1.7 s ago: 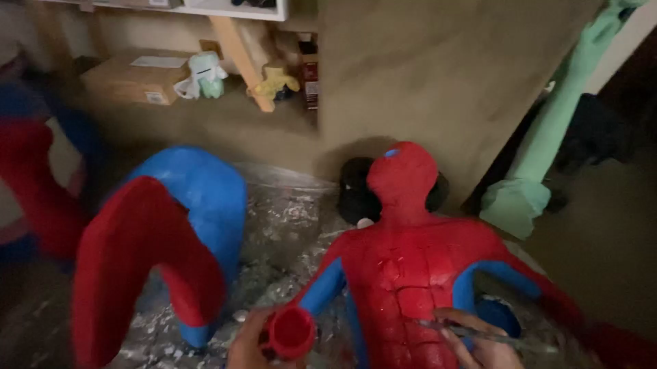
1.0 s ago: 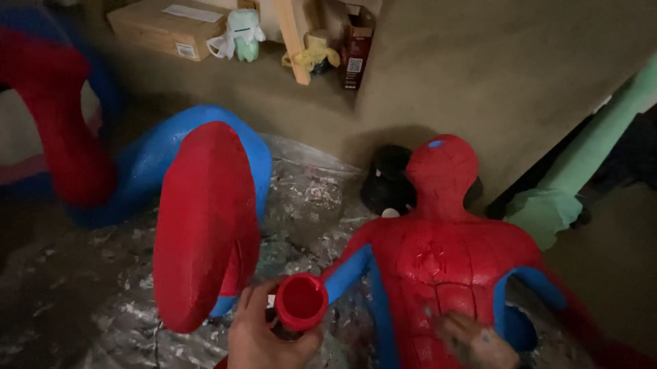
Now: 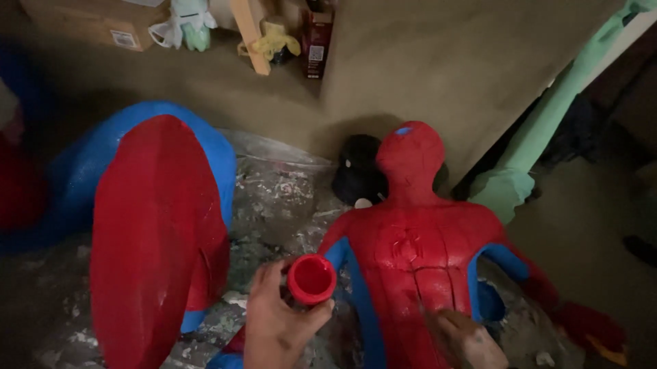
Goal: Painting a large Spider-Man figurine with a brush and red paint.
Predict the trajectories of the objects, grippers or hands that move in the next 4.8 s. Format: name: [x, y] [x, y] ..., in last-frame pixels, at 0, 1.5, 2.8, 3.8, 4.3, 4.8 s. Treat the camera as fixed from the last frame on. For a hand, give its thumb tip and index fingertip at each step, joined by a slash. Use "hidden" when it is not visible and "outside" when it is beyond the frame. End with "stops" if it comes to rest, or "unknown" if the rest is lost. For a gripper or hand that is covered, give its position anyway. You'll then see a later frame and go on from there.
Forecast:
red paint jar: [311, 281] [309, 284] [305, 285] [293, 282] [280, 279] [280, 285]
thin paintbrush: [439, 326] [457, 320] [448, 263] [405, 217] [390, 218] [384, 246]
left hand: [330, 304]/[293, 260] [329, 307]/[295, 259] [324, 305]/[289, 260] [315, 298]/[271, 252] [301, 300]/[265, 259] [305, 302]/[272, 264]
right hand: [445, 334]/[437, 316] [443, 313]/[434, 299] [434, 268]/[430, 262] [397, 224]/[402, 223] [376, 237]/[379, 230] [383, 249]/[386, 243]

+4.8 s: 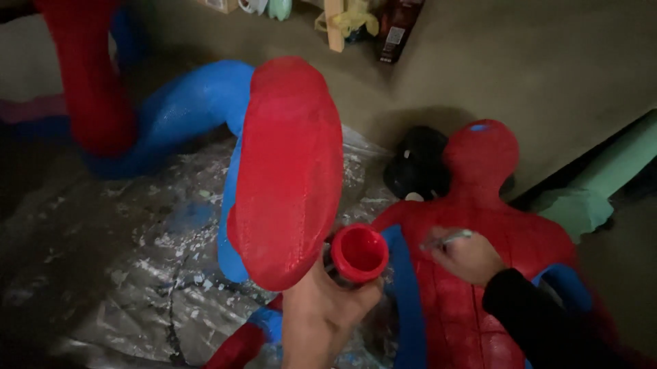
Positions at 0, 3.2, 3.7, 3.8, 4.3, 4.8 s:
red paint jar: [357, 255] hidden hidden hidden [456, 293] outside
thin paintbrush: [447, 240] hidden hidden hidden outside outside

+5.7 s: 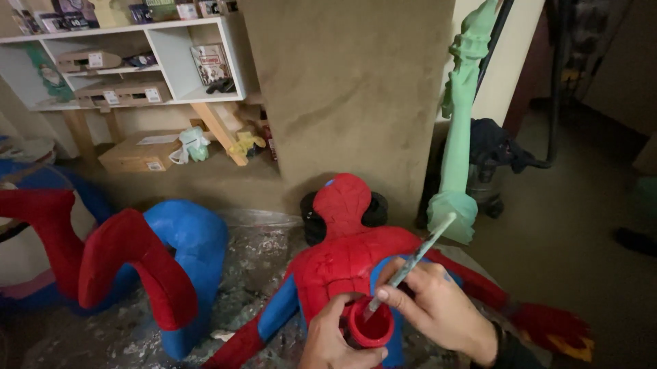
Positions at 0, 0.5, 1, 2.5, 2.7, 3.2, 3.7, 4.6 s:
red paint jar: [369, 324] [323, 304] [271, 308] [266, 313] [266, 315] [269, 314] [271, 313] [272, 309]
thin paintbrush: [411, 263] [477, 293] [422, 351] [423, 364] [407, 361] outside outside outside
left hand: [381, 353]/[366, 299] [344, 328]/[322, 291] [293, 320]/[264, 288] [290, 325]/[254, 291] [291, 327]/[255, 296] [291, 324]/[256, 292] stops
right hand: [376, 299]/[383, 294] [464, 289]/[449, 292] [397, 343]/[399, 347] [390, 350]/[397, 357] [387, 346]/[397, 357] [395, 358]/[406, 368] [397, 362]/[408, 365] outside

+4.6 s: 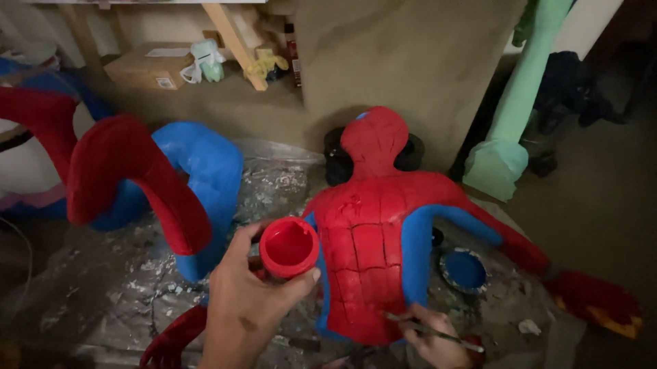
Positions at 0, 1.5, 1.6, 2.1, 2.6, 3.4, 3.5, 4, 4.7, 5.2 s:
red paint jar: [288, 248] [291, 245] [290, 243] [285, 246] [288, 239] [298, 236] [294, 237] [298, 233] [292, 232] [287, 232]
thin paintbrush: [435, 332] [416, 320] [408, 323] [417, 298] [398, 295] [393, 283] [404, 277] [395, 291] [411, 254] [419, 240]
left hand: [316, 269]/[274, 221] [319, 270]/[279, 223] [317, 269]/[275, 217] [310, 265]/[270, 219] [316, 260]/[277, 212] [321, 266]/[280, 217] [316, 262]/[275, 212] [322, 257]/[279, 209] [315, 256]/[271, 207] [310, 258]/[265, 209]
right hand: [417, 326]/[414, 323] [391, 321]/[388, 316] [385, 320]/[384, 315] [383, 298]/[384, 292] [380, 298]/[382, 292] [370, 283]/[371, 272] [372, 282]/[373, 270] [376, 289]/[374, 278] [383, 256]/[391, 256] [384, 251]/[387, 251]

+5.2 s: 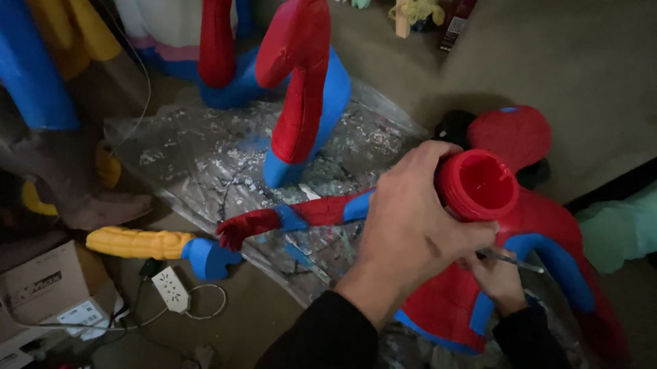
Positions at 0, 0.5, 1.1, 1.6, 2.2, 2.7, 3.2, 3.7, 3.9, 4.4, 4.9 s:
red paint jar: [476, 187] [479, 187] [485, 186] [480, 181] [477, 175] [490, 171] stops
thin paintbrush: [508, 259] [490, 264] [486, 257] hidden hidden hidden hidden hidden hidden hidden hidden
left hand: [493, 225]/[458, 151] [495, 230]/[457, 150] [497, 226]/[457, 147] [497, 225]/[460, 148] [494, 220]/[455, 139] [507, 220]/[464, 138] [508, 217]/[466, 136] [515, 214]/[469, 133] [507, 215]/[467, 132] stops
right hand: [462, 252]/[463, 253] [460, 254]/[462, 249] [452, 252]/[451, 237] [456, 216]/[441, 197] [446, 228]/[436, 209] [458, 252]/[449, 231] [450, 286]/[443, 262] [433, 306]/[428, 282] [429, 310]/[425, 287] [426, 322]/[423, 300] [423, 322]/[420, 303]

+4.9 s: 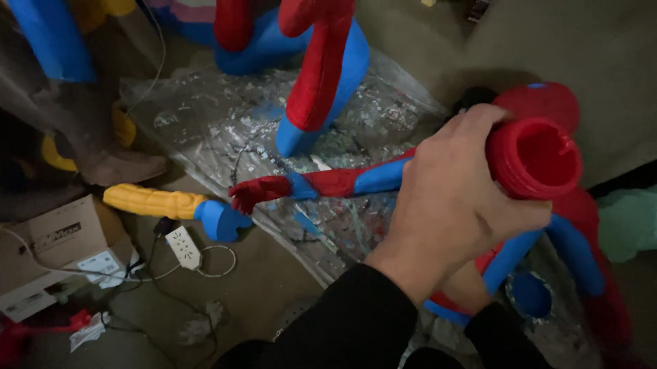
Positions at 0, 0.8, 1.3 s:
red paint jar: [533, 159] [544, 171] [575, 181]
left hand: [551, 207]/[513, 117] [565, 224]/[528, 128] [587, 234]/[553, 148]
right hand: [430, 313]/[429, 294] [462, 285]/[460, 267] [498, 306]/[518, 316]

